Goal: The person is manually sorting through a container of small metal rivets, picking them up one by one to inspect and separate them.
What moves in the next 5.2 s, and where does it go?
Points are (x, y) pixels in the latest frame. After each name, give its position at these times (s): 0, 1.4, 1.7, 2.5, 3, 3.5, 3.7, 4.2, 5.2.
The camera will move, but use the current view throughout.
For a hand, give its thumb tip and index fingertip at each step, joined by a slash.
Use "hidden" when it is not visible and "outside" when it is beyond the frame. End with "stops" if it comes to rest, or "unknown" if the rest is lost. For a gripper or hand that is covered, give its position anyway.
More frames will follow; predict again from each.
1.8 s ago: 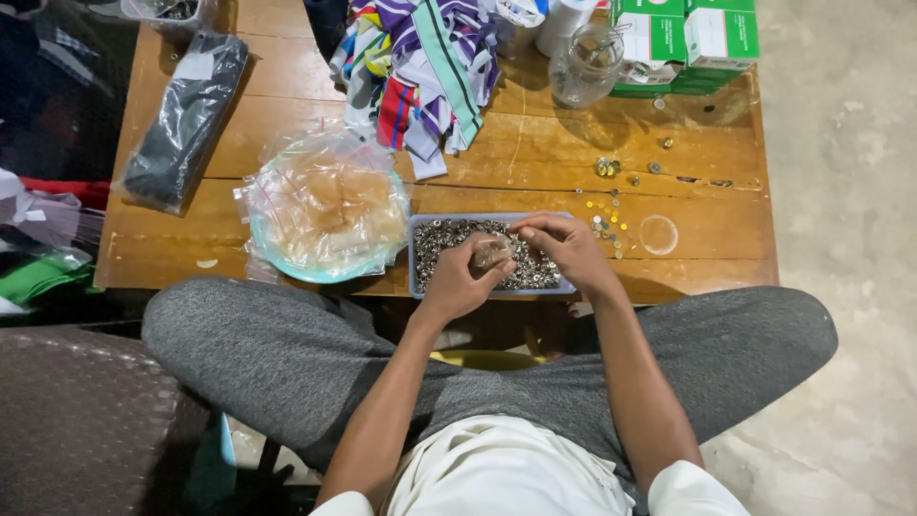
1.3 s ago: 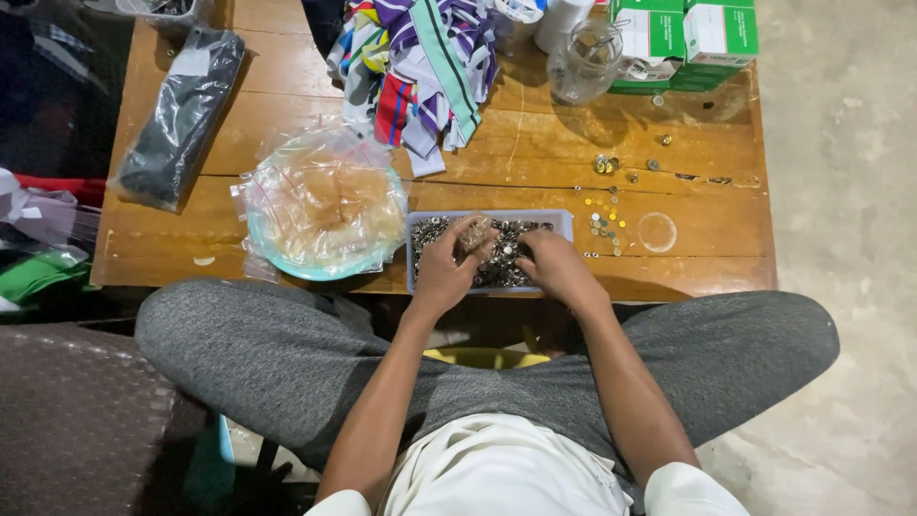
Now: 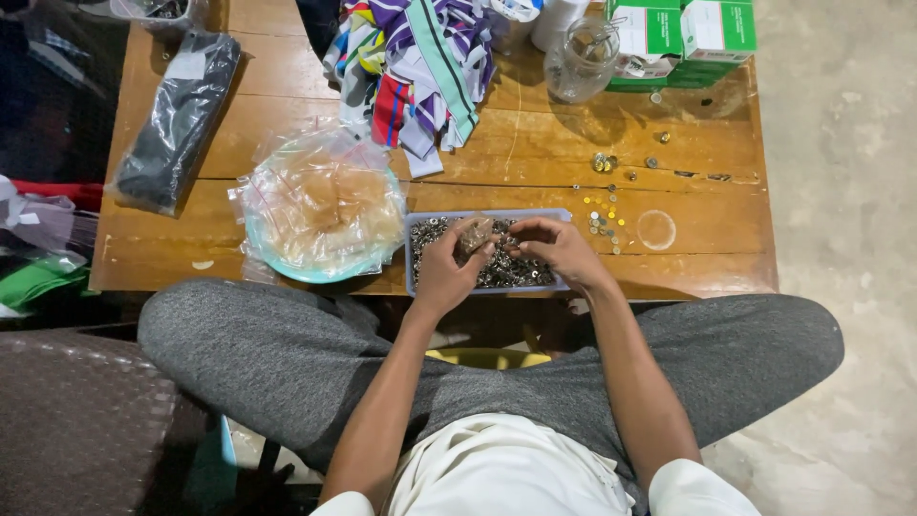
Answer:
right hand: (518, 249)/(512, 227) (518, 251)/(522, 238) (515, 248)/(519, 238) (519, 237)/(521, 221) (521, 227)/(525, 214) (533, 228)/(524, 214) (543, 229)/(530, 211) (504, 241)/(499, 227) (505, 240)/(505, 232)

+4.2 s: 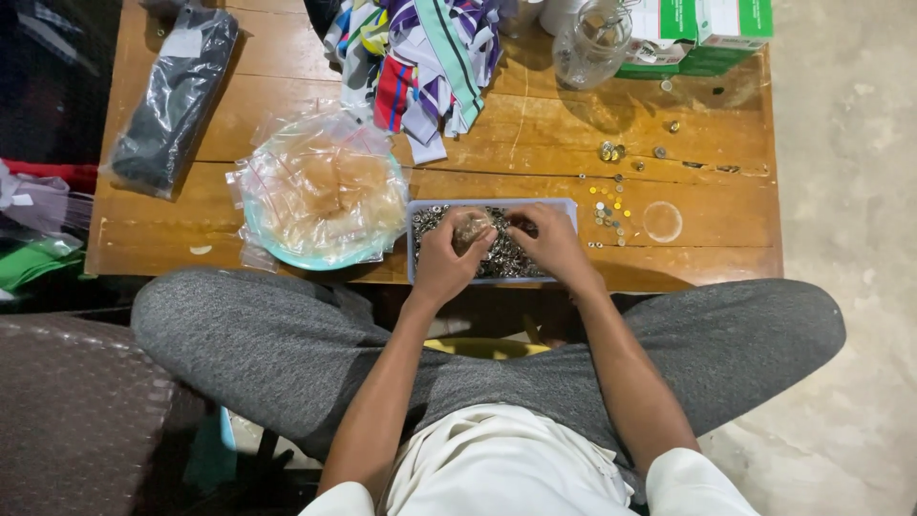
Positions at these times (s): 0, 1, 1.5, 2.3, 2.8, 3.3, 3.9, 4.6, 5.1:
small clear plastic bag of rivets: (473, 229) (469, 227) (487, 239) (482, 233) (479, 232) (493, 242) (494, 222) (460, 215) (453, 215)
left hand: (494, 233)/(487, 220) (491, 233)/(482, 220) (511, 255)/(491, 238) (501, 237)/(490, 228) (498, 237)/(489, 228) (507, 264)/(501, 238) (491, 247)/(497, 216) (477, 218)/(474, 202) (465, 217)/(464, 201)
right hand: (507, 230)/(503, 216) (508, 229)/(508, 221) (536, 224)/(517, 213) (509, 234)/(506, 221) (516, 226)/(514, 218) (506, 241)/(501, 232) (533, 222)/(522, 202) (519, 235)/(507, 210) (526, 237)/(508, 213)

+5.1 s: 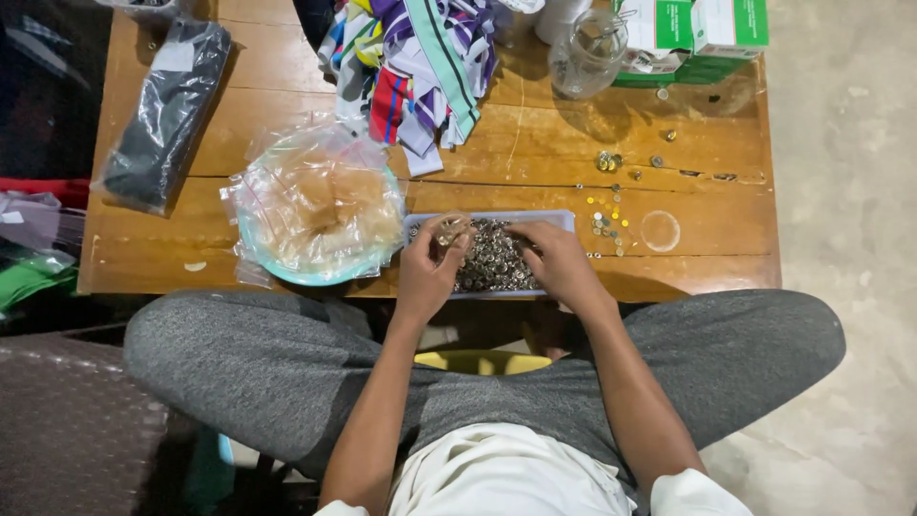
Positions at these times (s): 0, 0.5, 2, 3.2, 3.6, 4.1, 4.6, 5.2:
small clear plastic bag of rivets: (451, 234) (450, 239) (487, 252) (458, 246) (464, 246) stops
left hand: (464, 236)/(462, 219) (476, 243)/(457, 220) (498, 271)/(493, 251) (473, 245)/(471, 234) (479, 246)/(477, 234) stops
right hand: (525, 252)/(507, 229) (514, 256)/(504, 245) (507, 241)/(512, 227) (504, 274)/(498, 247) (509, 259)/(498, 240) (508, 253)/(499, 233) (513, 247)/(503, 229) (519, 263)/(506, 235)

